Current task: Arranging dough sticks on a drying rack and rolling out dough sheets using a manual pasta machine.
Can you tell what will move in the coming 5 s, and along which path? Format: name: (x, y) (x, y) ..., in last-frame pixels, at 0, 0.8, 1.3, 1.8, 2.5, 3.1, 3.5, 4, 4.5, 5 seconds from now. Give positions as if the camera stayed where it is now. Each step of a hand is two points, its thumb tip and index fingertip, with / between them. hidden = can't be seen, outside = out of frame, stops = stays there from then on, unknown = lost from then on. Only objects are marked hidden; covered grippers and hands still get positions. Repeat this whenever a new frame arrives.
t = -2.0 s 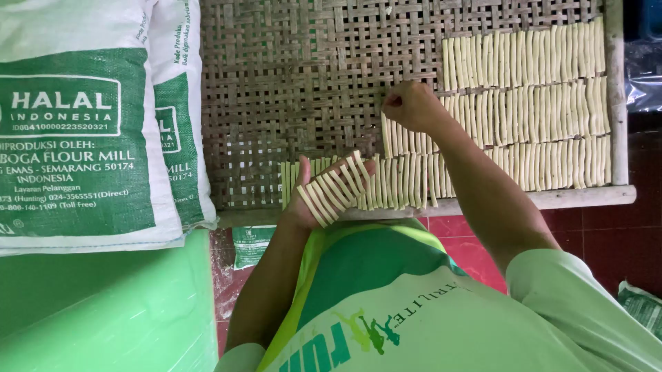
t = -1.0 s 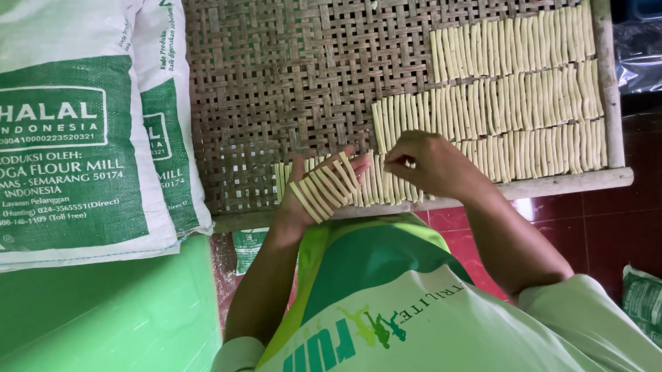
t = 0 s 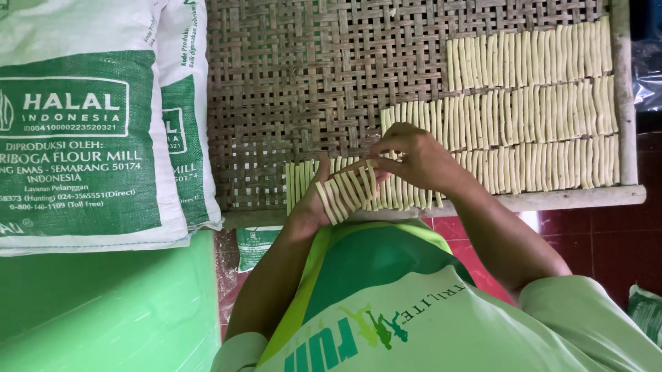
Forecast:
pale dough stick: (372, 180) (382, 151) (381, 133) (381, 133) hidden hidden hidden hidden hidden hidden
pale dough stick: (366, 184) (342, 180) (350, 185) (371, 188) (375, 153) (370, 136) (370, 136) (370, 136) hidden hidden
pale dough stick: (357, 187) (333, 186) (342, 190) (363, 188) (328, 184) (342, 191) (363, 188) (368, 178) (366, 144) (363, 129)
pale dough stick: (350, 191) (326, 191) (337, 195) (355, 192) (323, 188) (338, 194) (355, 189) (331, 185) (327, 194) (343, 188)
pale dough stick: (344, 194) (320, 195) (330, 199) (349, 195) (319, 193) (332, 199) (349, 193) (325, 190) (321, 199) (338, 193)
pale dough stick: (338, 198) (314, 199) (325, 202) (344, 198) (314, 197) (326, 202) (344, 197) (320, 194) (316, 203) (332, 197)
pale dough stick: (333, 202) (309, 203) (320, 205) (339, 201) (309, 201) (321, 205) (339, 200) (315, 199) (312, 208) (327, 200)
pale dough stick: (326, 204) (303, 206) (314, 209) (332, 204) (302, 205) (315, 209) (333, 202) (308, 202) (306, 211) (321, 203)
left hand: (320, 154)/(373, 159) (286, 157)/(344, 150) (302, 158)/(359, 156) (325, 154)/(379, 160) (282, 157)/(341, 147) (305, 158)/(361, 154) (326, 155)/(374, 163) (293, 153)/(350, 146) (288, 164)/(344, 156) (307, 155)/(361, 154)
right hand: (379, 162)/(373, 154) (382, 131)/(384, 125) (384, 115)/(379, 111) (371, 183)/(370, 175) (379, 132)/(381, 127) (376, 126)/(369, 122) (363, 173)/(360, 167) (381, 173)/(382, 167) (371, 120)/(373, 113) (355, 164)/(348, 158)

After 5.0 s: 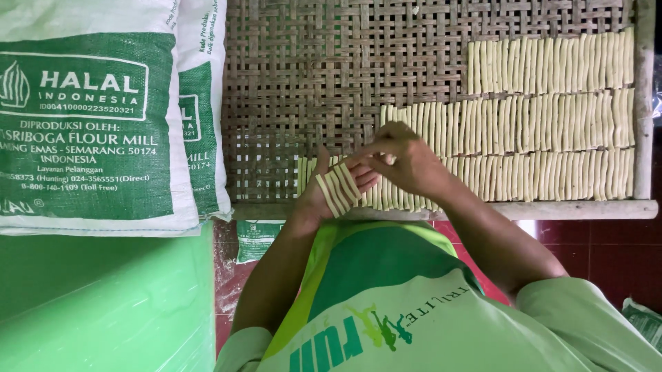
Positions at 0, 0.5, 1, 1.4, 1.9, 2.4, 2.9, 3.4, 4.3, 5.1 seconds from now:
pale dough stick: (351, 182) (371, 205) (377, 158) (373, 136) (375, 124) (375, 124) hidden hidden hidden hidden
pale dough stick: (344, 187) (356, 187) (320, 181) (326, 192) (354, 187) (371, 207) (368, 140) (366, 136) (366, 136) hidden
pale dough stick: (338, 190) (349, 193) (314, 187) (322, 198) (348, 191) (332, 189) (316, 196) (332, 197) (365, 181) (360, 129)
pale dough stick: (333, 193) (344, 197) (309, 191) (317, 201) (343, 194) (326, 193) (311, 200) (327, 199) (311, 191) (326, 198)
pale dough stick: (327, 196) (338, 201) (303, 195) (312, 204) (336, 196) (319, 195) (306, 203) (322, 201) (305, 194) (320, 200)
left hand: (316, 147)/(370, 149) (333, 149)/(395, 154) (283, 145)/(345, 138) (296, 154)/(354, 150) (328, 148)/(380, 155) (302, 144)/(366, 139) (286, 157)/(344, 147) (307, 151)/(367, 151) (286, 145)/(342, 137) (304, 149)/(364, 149)
right hand: (365, 158)/(358, 151) (379, 208)/(382, 204) (380, 136)/(382, 130) (375, 116)/(375, 109) (358, 175)/(354, 165) (382, 209)/(381, 203) (373, 120)/(376, 113) (375, 129)/(363, 123) (374, 169)/(374, 165) (359, 135)/(354, 132)

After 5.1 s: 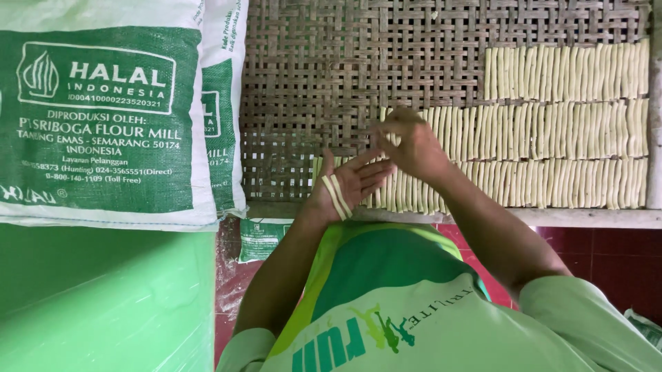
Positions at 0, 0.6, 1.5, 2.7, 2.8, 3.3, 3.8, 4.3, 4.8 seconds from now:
pale dough stick: (341, 196) (358, 202) (371, 142) (382, 127) (382, 127) hidden hidden hidden hidden
pale dough stick: (334, 198) (352, 202) (305, 201) (368, 215) (375, 215) (369, 137) (367, 125) (367, 125) hidden
left hand: (321, 147)/(380, 150) (344, 150)/(377, 177) (290, 153)/(347, 150) (350, 142)/(403, 152) (335, 137)/(386, 139) (283, 136)/(326, 132) (288, 137)/(332, 139) (391, 156)/(424, 176) (609, 242)/(614, 265)
right hand: (377, 135)/(371, 132) (363, 193)/(362, 187) (376, 123)/(378, 118) (374, 228)/(377, 219) (380, 224)/(383, 217) (372, 123)/(374, 119) (378, 106)/(376, 97) (450, 189)/(448, 180) (618, 291)/(622, 285)

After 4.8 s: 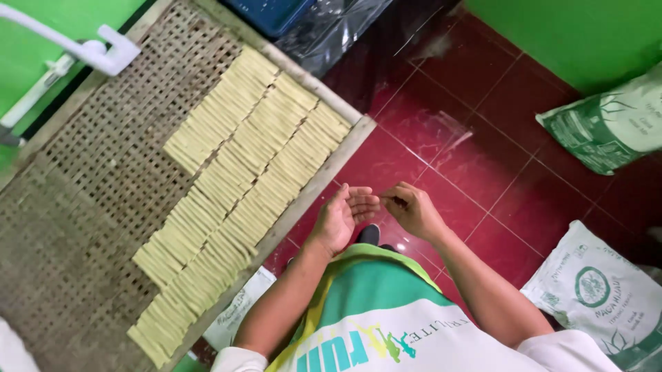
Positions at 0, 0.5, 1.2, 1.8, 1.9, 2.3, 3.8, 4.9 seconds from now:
left hand: (342, 185)/(368, 190) (420, 94)/(440, 103) outside outside outside outside outside outside
right hand: (384, 205)/(382, 198) (462, 102)/(461, 96) outside outside outside outside outside outside

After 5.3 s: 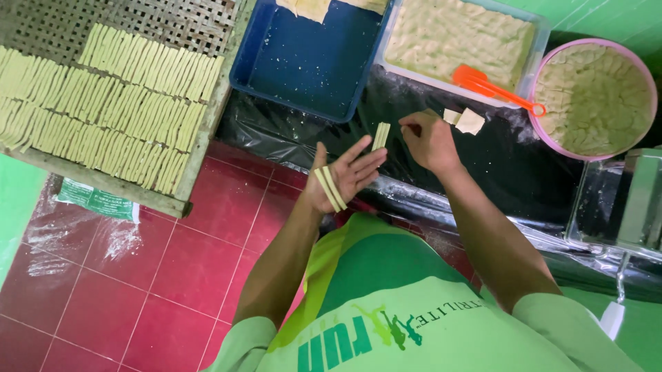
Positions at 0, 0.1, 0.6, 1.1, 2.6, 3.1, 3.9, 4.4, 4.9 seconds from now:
pale dough stick: (327, 190) (319, 193) (319, 191) (330, 175) (321, 195) (335, 183) (325, 208) (324, 220) (337, 245)
pale dough stick: (334, 187) (326, 190) (326, 188) (338, 171) (328, 191) (342, 179) (332, 204) (330, 215) (342, 238)
pale dough stick: (385, 135) (385, 135) (387, 145) (390, 178) (334, 188) (349, 178) (338, 201) (337, 212) (348, 235)
pale dough stick: (381, 135) (381, 135) (381, 135) hidden (387, 143) (388, 191) (343, 195) (340, 206) (350, 228)
pale dough stick: (378, 135) (378, 135) (378, 135) (378, 135) (378, 135) (378, 135) (378, 135) (386, 153) (387, 158)
left hand: (315, 143)/(369, 139) (303, 146)/(357, 138) (301, 146)/(355, 136) (311, 125)/(372, 115) (297, 151)/(353, 136) (315, 134)/(376, 123) (306, 163)/(359, 152) (300, 178)/(351, 162) (305, 211)/(350, 183)
right hand: (402, 133)/(399, 125) (400, 135)/(396, 123) (394, 132)/(395, 123) (398, 178)/(400, 171) (394, 128)/(396, 124) (395, 187)/(397, 178) (393, 132)/(390, 121) (391, 133)/(391, 127) (390, 137)/(392, 134)

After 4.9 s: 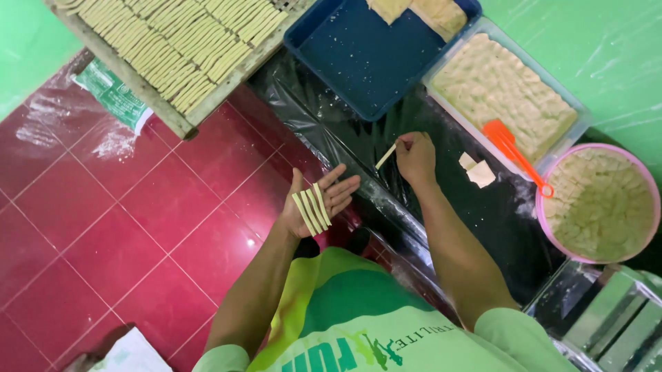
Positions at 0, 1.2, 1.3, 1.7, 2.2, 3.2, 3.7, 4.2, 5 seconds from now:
pale dough stick: (304, 214) (97, 211) (87, 193) (39, 114) outside outside outside outside outside
pale dough stick: (311, 211) (103, 206) (93, 189) (45, 110) outside outside outside outside outside
pale dough stick: (318, 209) (108, 202) (98, 184) (50, 106) outside outside outside outside outside
pale dough stick: (323, 205) (112, 196) (101, 179) (53, 101) outside outside outside outside outside
pale dough stick: (386, 156) outside outside outside outside outside outside outside outside
left hand: (290, 167)/(342, 164) (67, 174)/(131, 155) (57, 158)/(121, 140) (12, 77)/(74, 63) outside outside outside outside outside
right hand: (398, 144)/(401, 142) (54, 187)/(52, 177) (53, 166)/(52, 160) (41, 86)/(39, 79) outside outside outside outside outside

